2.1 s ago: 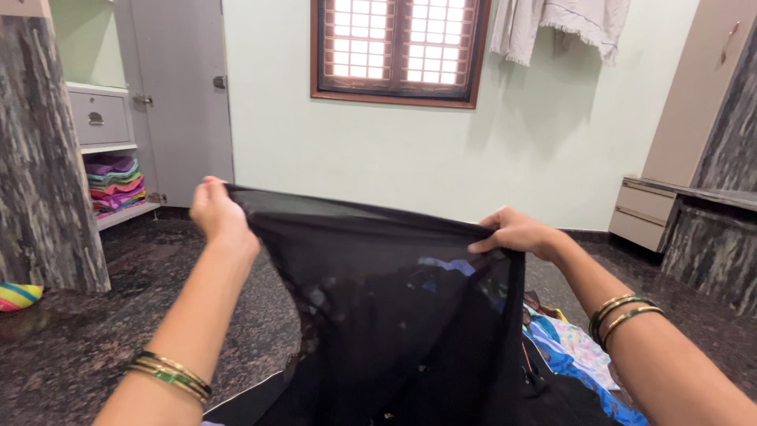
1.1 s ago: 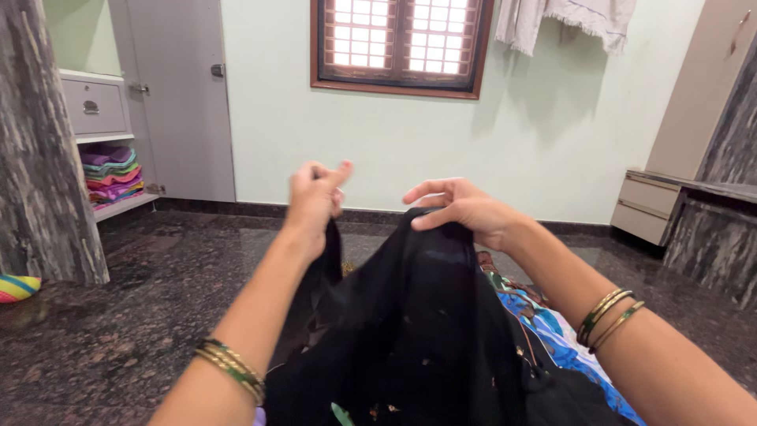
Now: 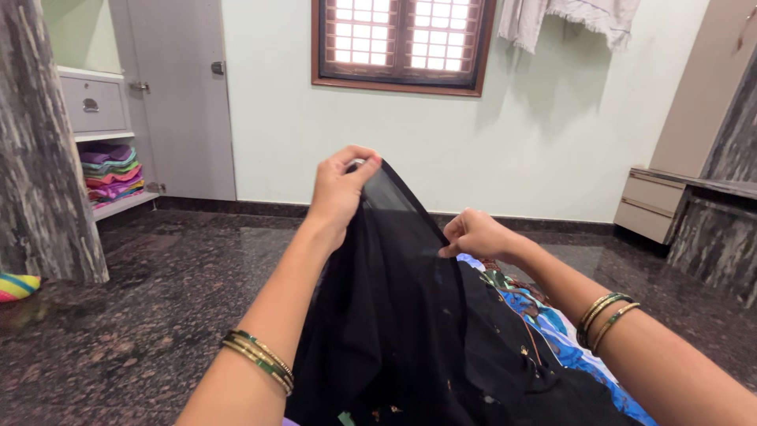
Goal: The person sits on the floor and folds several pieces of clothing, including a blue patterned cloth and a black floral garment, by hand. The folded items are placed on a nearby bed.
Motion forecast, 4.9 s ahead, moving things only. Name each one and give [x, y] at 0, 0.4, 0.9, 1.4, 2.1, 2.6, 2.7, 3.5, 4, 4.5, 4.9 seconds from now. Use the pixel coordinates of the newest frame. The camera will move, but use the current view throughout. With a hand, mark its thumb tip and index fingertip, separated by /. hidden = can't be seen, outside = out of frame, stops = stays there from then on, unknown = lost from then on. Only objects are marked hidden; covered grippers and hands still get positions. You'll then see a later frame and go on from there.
black sheer floral embroidered garment: [384, 314] [390, 298] [400, 302] [404, 331] [417, 321] [395, 310] [395, 305] [397, 314] [409, 331] stops
left hand: [380, 157]/[382, 162] [299, 147]/[302, 154] [260, 151]/[265, 160] [279, 146]/[287, 167] [389, 181]/[396, 186] [298, 144]/[308, 158] [282, 138]/[295, 155] [239, 136]/[261, 173] [425, 230]/[386, 227] [422, 228]/[409, 228] [404, 217]/[386, 221]
right hand: [446, 253]/[455, 250] [459, 219]/[454, 214] [563, 206]/[562, 195] [480, 194]/[482, 191] [408, 205]/[405, 187] [466, 196]/[466, 195] [466, 192]/[468, 191] [505, 204]/[502, 207] [390, 202]/[399, 223] [395, 216]/[415, 241] [408, 219]/[408, 215]

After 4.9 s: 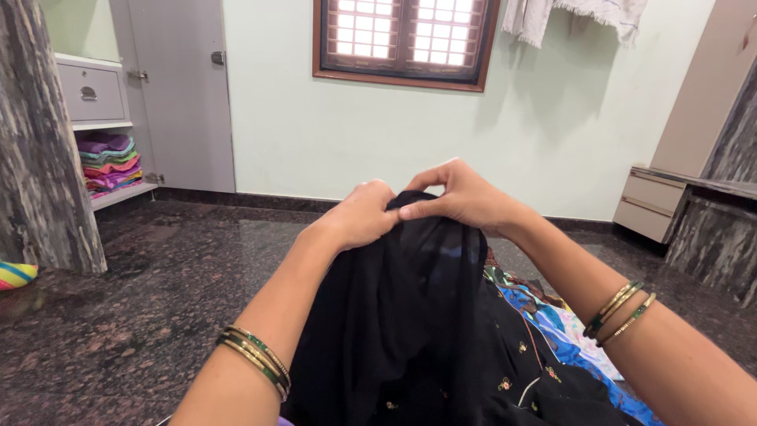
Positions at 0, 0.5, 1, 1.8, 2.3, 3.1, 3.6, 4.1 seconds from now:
black sheer floral embroidered garment: [402, 325] [399, 295] [408, 304] [411, 316] [399, 304] [374, 305] [389, 296] [389, 302]
left hand: [404, 211]/[386, 216] [300, 137]/[302, 137] [242, 154]/[252, 165] [424, 188]/[433, 190] [335, 159]/[351, 156] [400, 165]/[398, 171] [304, 97]/[305, 131] [223, 114]/[233, 161]
right hand: [408, 213]/[408, 209] [510, 209]/[515, 204] [567, 200]/[562, 192] [394, 160]/[403, 175] [437, 196]/[442, 196] [399, 196]/[394, 187] [479, 217]/[479, 211] [525, 219]/[522, 213]

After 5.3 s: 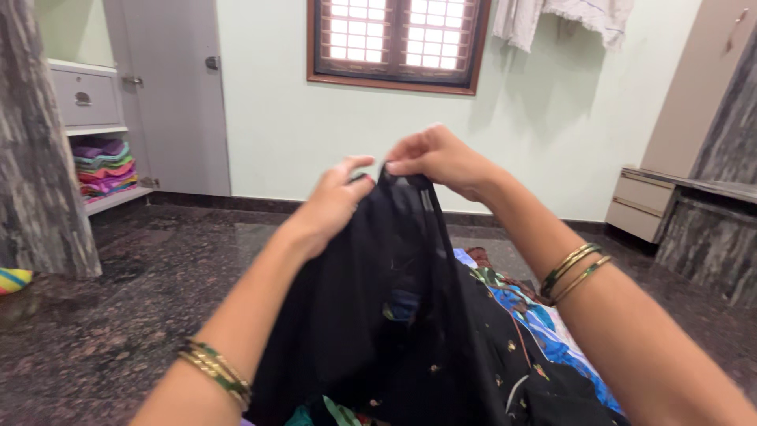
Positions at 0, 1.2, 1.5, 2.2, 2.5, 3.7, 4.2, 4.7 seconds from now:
black sheer floral embroidered garment: [378, 308] [379, 306] [363, 315] [357, 331] [366, 319] [352, 321] [347, 315] [364, 325]
left hand: [367, 183]/[371, 166] [212, 149]/[221, 149] [182, 157]/[206, 164] [229, 146]/[238, 174] [358, 206]/[370, 214] [215, 149]/[219, 163] [180, 153]/[187, 174] [365, 186]/[379, 197]
right hand: [393, 170]/[389, 169] [507, 215]/[514, 212] [507, 191]/[501, 170] [443, 196]/[444, 205] [384, 204]/[384, 217] [411, 260]/[414, 250] [459, 206]/[460, 203] [379, 207]/[371, 216]

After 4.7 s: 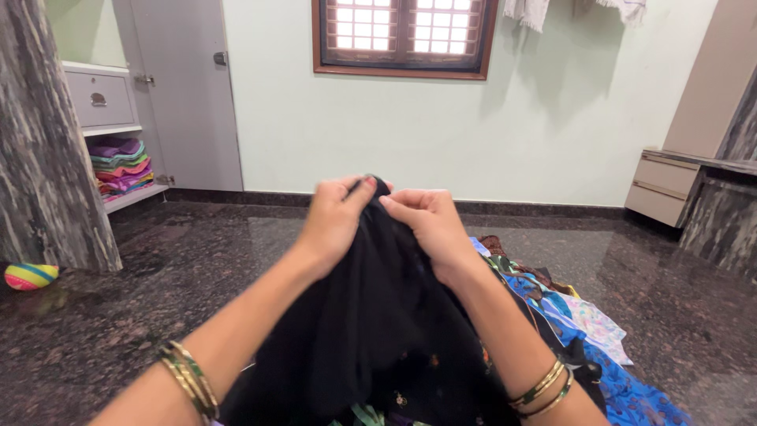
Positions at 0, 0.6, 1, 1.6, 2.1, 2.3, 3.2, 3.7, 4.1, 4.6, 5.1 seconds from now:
black sheer floral embroidered garment: [373, 319] [375, 327] [358, 309] [360, 310] [360, 314] [368, 321] [325, 312] [335, 317] [359, 300] [345, 313] [365, 325]
left hand: [372, 179]/[386, 190] [383, 208]/[379, 225] [228, 153]/[232, 168] [197, 166]/[204, 179] [251, 153]/[255, 161] [357, 185]/[368, 188] [292, 154]/[297, 172] [350, 191]/[344, 200] [249, 148]/[245, 166] [197, 163]/[198, 177] [324, 178]/[328, 181]
right hand: [387, 200]/[379, 209] [390, 209]/[385, 211] [431, 273]/[403, 244] [460, 239]/[464, 219] [460, 193]/[462, 197] [402, 204]/[396, 208] [371, 246]/[373, 245] [379, 204]/[377, 211] [436, 238]/[406, 222] [470, 200]/[492, 213] [414, 208]/[413, 213]

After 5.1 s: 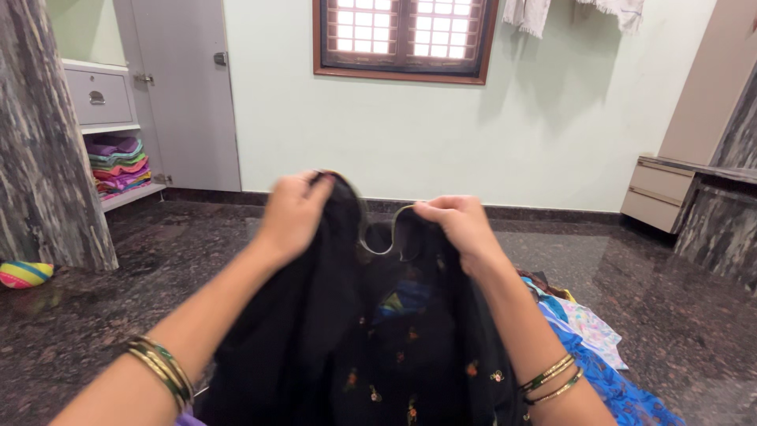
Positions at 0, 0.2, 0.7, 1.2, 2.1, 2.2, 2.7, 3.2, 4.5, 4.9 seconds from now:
black sheer floral embroidered garment: [367, 325] [380, 333] [378, 337] [363, 308] [334, 317] [337, 316] [350, 323] [378, 332] [360, 299] [321, 321]
left hand: [329, 178]/[333, 182] [379, 207]/[388, 209] [383, 224]/[376, 239] [252, 171]/[251, 178] [196, 184]/[194, 192] [192, 183]/[190, 191] [298, 165]/[306, 178] [390, 232]/[408, 233] [200, 182]/[208, 182] [208, 181]/[218, 180]
right hand: [418, 209]/[416, 215] [391, 206]/[387, 214] [387, 218]/[380, 225] [447, 247]/[411, 230] [452, 213]/[444, 204] [466, 210]/[464, 204] [420, 204]/[418, 217] [390, 206]/[386, 215] [485, 191]/[485, 181] [458, 194]/[467, 192]

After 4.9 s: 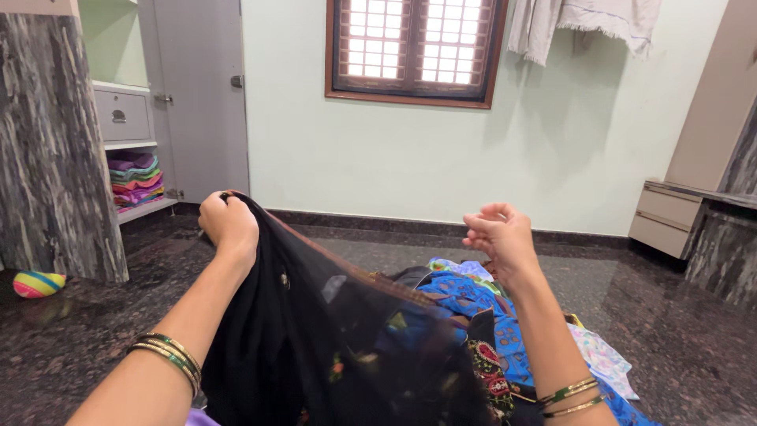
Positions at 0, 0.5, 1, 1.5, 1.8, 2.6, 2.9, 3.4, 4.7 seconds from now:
black sheer floral embroidered garment: [331, 337] [349, 341] [356, 327] [357, 342] [369, 343] [381, 356] [363, 368] [352, 351] [327, 318]
left hand: [228, 198]/[237, 197] [370, 215]/[373, 223] [294, 175]/[295, 186] [247, 171]/[251, 184] [341, 209]/[343, 212] [399, 239]/[399, 262] [379, 265]/[387, 271] [330, 199]/[336, 206] [299, 158]/[310, 174]
right hand: [468, 214]/[477, 213] [370, 243]/[375, 230] [426, 257]/[431, 253] [469, 284]/[474, 286] [433, 248]/[430, 257] [403, 235]/[392, 243] [410, 279]/[406, 276] [423, 268]/[420, 267] [313, 360]/[286, 290]

